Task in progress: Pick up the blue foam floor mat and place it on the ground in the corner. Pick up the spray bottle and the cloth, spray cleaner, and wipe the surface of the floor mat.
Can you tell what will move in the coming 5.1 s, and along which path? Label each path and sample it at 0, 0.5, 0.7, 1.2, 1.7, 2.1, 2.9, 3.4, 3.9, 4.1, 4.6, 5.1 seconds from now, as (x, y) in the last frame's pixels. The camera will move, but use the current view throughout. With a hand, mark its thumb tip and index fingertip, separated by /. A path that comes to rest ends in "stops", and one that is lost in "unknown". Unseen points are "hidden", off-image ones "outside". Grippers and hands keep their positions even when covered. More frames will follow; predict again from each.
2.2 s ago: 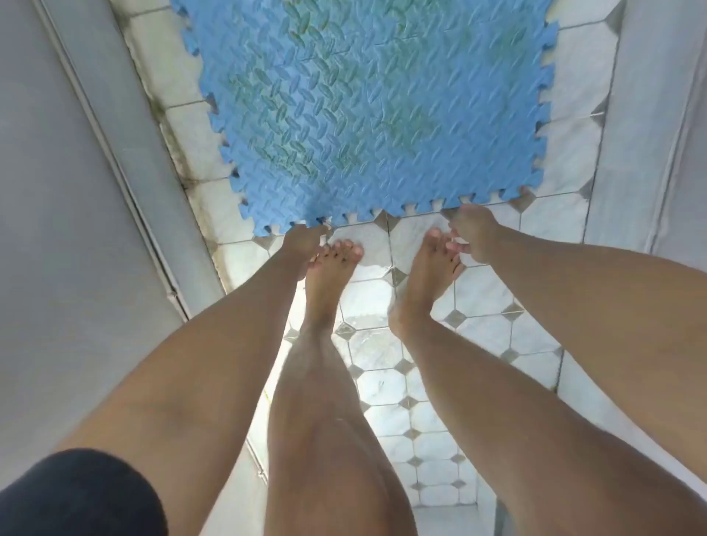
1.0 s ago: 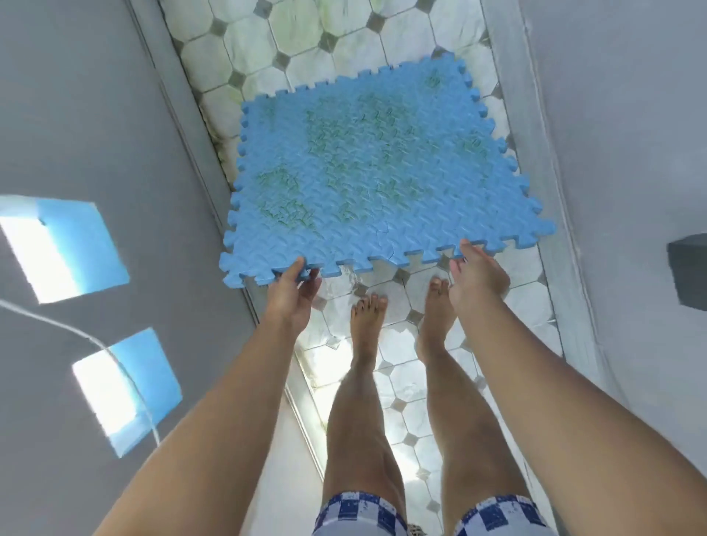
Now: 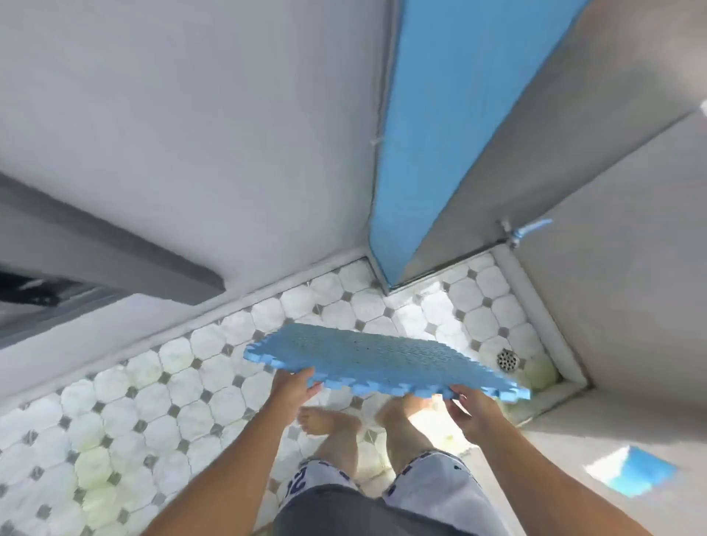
blue foam floor mat: (381, 360) (466, 376) (472, 364) (494, 329) (479, 339) (466, 339) (461, 344) stops
pink spray bottle: hidden outside outside outside outside outside outside outside (609, 286) (489, 301) (369, 313) (368, 306)
dark grey cloth: hidden outside outside outside outside outside outside outside outside (613, 372) (474, 372) (484, 338)
left hand: (316, 371)/(313, 361) (468, 343)/(459, 331) (480, 323)/(472, 311) (508, 292)/(486, 277) (459, 314)/(449, 313) (453, 328)/(444, 328) outside outside outside (629, 286)/(598, 296) (429, 319)/(410, 313) (417, 313)/(405, 307)
right hand: (450, 390)/(455, 386) (592, 443)/(617, 459) (591, 433)/(608, 449) (567, 397)/(563, 415) (510, 409)/(507, 415) (492, 427)/(491, 424) outside outside outside (652, 374)/(649, 365) (488, 370)/(486, 366) (494, 338)/(494, 333)

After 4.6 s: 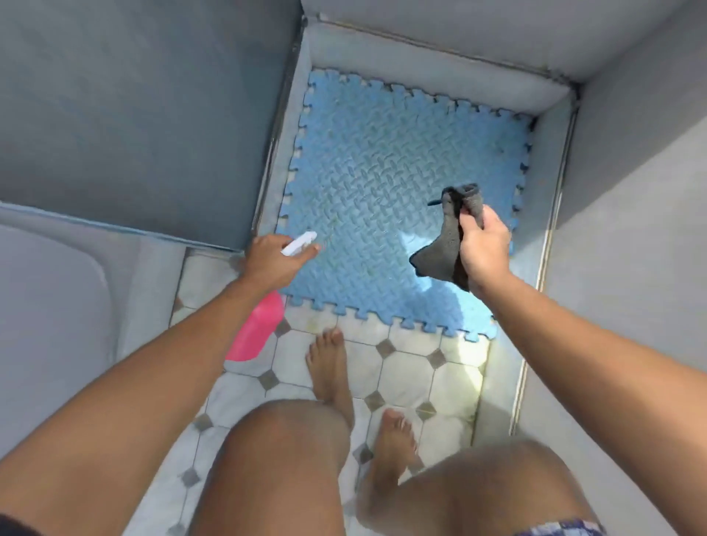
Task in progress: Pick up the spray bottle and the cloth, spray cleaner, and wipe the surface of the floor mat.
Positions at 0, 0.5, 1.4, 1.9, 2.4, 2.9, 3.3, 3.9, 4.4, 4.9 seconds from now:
pink spray bottle: (258, 318) (264, 297) (272, 303) (248, 327) (254, 326) (251, 335) (254, 328) (255, 325) (248, 317) (305, 284)
dark grey cloth: (447, 238) (413, 178) (400, 202) (389, 210) (367, 190) (296, 217) (341, 205) (351, 239) (309, 286) (493, 221)
left hand: (320, 244)/(290, 267) (314, 245)/(293, 255) (307, 249)/(290, 265) (291, 274)/(271, 290) (290, 272)/(270, 285) (277, 274)/(264, 281) (284, 270)/(269, 277) (291, 274)/(280, 273) (292, 269)/(290, 265) (385, 255)/(368, 263)
right hand: (463, 216)/(455, 214) (422, 165)/(416, 160) (408, 189)/(404, 182) (397, 195)/(390, 193) (370, 178)/(367, 183) (297, 237)/(290, 219) (343, 214)/(340, 202) (358, 250)/(352, 240) (320, 301)/(312, 293) (501, 208)/(505, 206)

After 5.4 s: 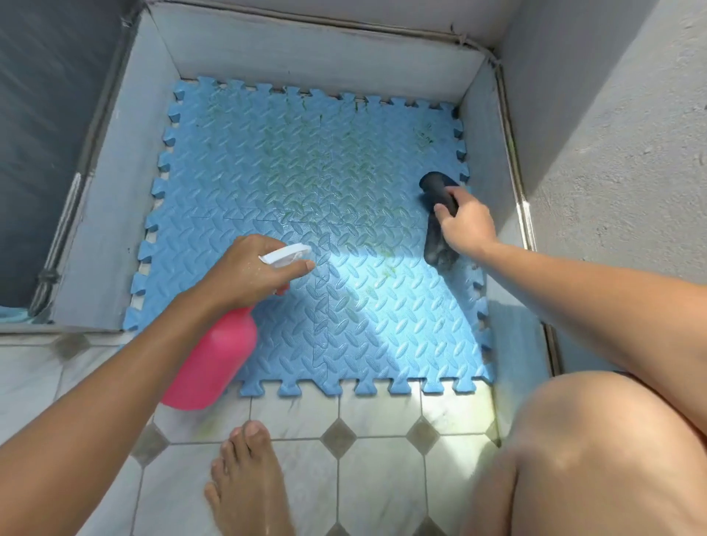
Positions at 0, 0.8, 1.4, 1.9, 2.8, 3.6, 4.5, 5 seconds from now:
pink spray bottle: (214, 351) (220, 361) (210, 361) (203, 353) (207, 319) (272, 223) (216, 278) (225, 267)
dark grey cloth: (439, 219) (442, 217) (415, 302) (350, 355) (406, 220) (437, 226) (437, 225) (428, 210)
left hand: (313, 261)/(284, 284) (338, 317)/(300, 325) (322, 280)/(303, 295) (298, 260)/(294, 265) (278, 212)/(266, 238) (347, 141)/(324, 161) (302, 207)/(269, 221) (301, 181)/(276, 204)
right hand: (438, 205)/(445, 190) (460, 235)/(445, 218) (433, 313)/(420, 302) (383, 384)/(364, 383) (413, 227)/(414, 215) (434, 204)/(447, 198) (432, 200)/(445, 194) (421, 203)/(426, 196)

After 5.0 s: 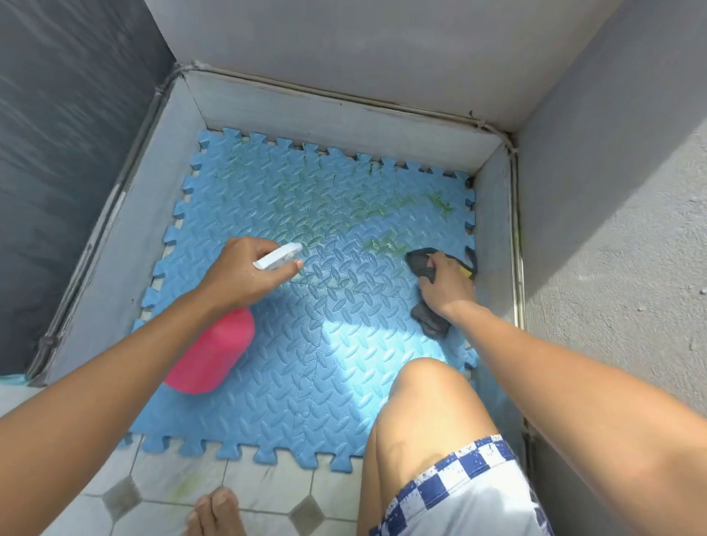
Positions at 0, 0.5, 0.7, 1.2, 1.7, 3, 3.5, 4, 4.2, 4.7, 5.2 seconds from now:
pink spray bottle: (214, 343) (219, 319) (223, 314) (222, 312) (212, 321) (167, 361) (163, 333) (157, 331) (154, 338) (131, 350) (139, 346)
dark grey cloth: (429, 283) (432, 189) (425, 177) (394, 164) (366, 169) (318, 249) (327, 219) (330, 161) (261, 142) (243, 256) (215, 279)
left hand: (299, 262)/(274, 277) (293, 226)/(273, 243) (295, 223)/(275, 240) (295, 223)/(275, 243) (277, 226)/(257, 251) (212, 252)/(205, 272) (215, 223)/(197, 242) (180, 211)/(169, 240) (165, 225)/(152, 245) (146, 240)/(144, 257) (173, 232)/(169, 245)
right hand: (423, 276)/(429, 268) (439, 198)/(440, 188) (405, 189)/(408, 179) (403, 169)/(404, 162) (367, 169)/(367, 156) (338, 223)/(337, 212) (314, 248)/(324, 216) (318, 177)/(332, 162) (249, 155)/(261, 137) (262, 276)/(243, 258) (230, 303)/(215, 286)

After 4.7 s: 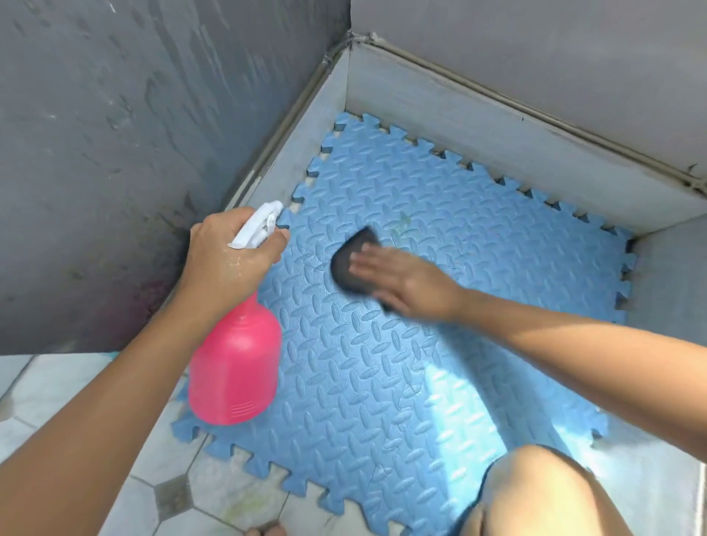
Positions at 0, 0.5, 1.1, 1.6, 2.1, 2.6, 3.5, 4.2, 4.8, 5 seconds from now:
pink spray bottle: (235, 351) (251, 353) (320, 355) (319, 355) (258, 353) (236, 366) (211, 416) outside outside outside
dark grey cloth: (356, 263) (321, 282) (613, 239) (385, 234) (361, 120) (303, 260) (492, 242) (263, 298) (266, 300) (276, 295)
left hand: (281, 229)/(270, 245) (313, 227)/(295, 237) (384, 247)/(351, 263) (359, 237)/(320, 249) (297, 238)/(262, 260) (287, 237)/(255, 257) (293, 266)/(271, 278) (54, 427)/(42, 412) outside outside
right hand: (370, 292)/(354, 265) (331, 313)/(318, 288) (596, 249)/(611, 242) (381, 266)/(375, 240) (351, 138)/(355, 117) (321, 285)/(305, 266) (473, 259)/(484, 237) (252, 328)/(256, 298) (266, 326)/(261, 294) (284, 322)/(273, 299)

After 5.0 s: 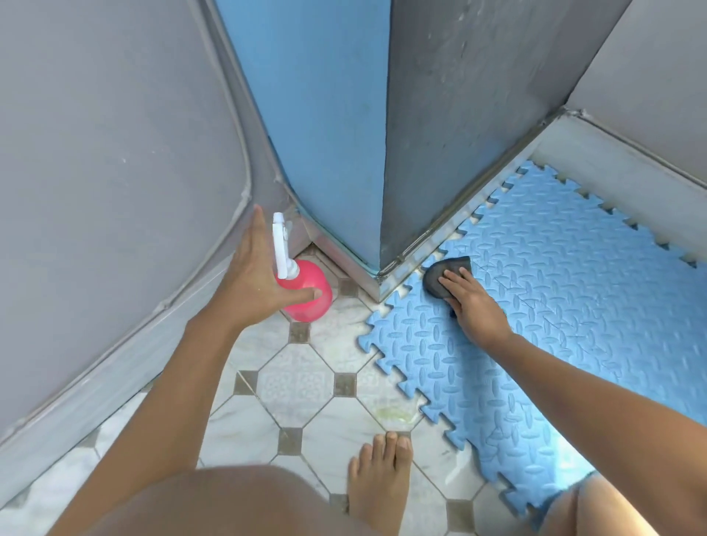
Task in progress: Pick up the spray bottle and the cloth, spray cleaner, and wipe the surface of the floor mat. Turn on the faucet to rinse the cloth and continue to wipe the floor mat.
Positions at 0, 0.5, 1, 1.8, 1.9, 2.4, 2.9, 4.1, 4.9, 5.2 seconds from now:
dark grey cloth: (447, 276) (557, 218) outside outside outside outside outside outside outside (623, 326)
left hand: (321, 293)/(265, 209) outside outside outside outside outside outside (497, 247)/(494, 227) stops
right hand: (449, 297)/(442, 279) (560, 189)/(545, 173) outside outside outside outside outside (701, 315)/outside outside (618, 353)/(619, 326)

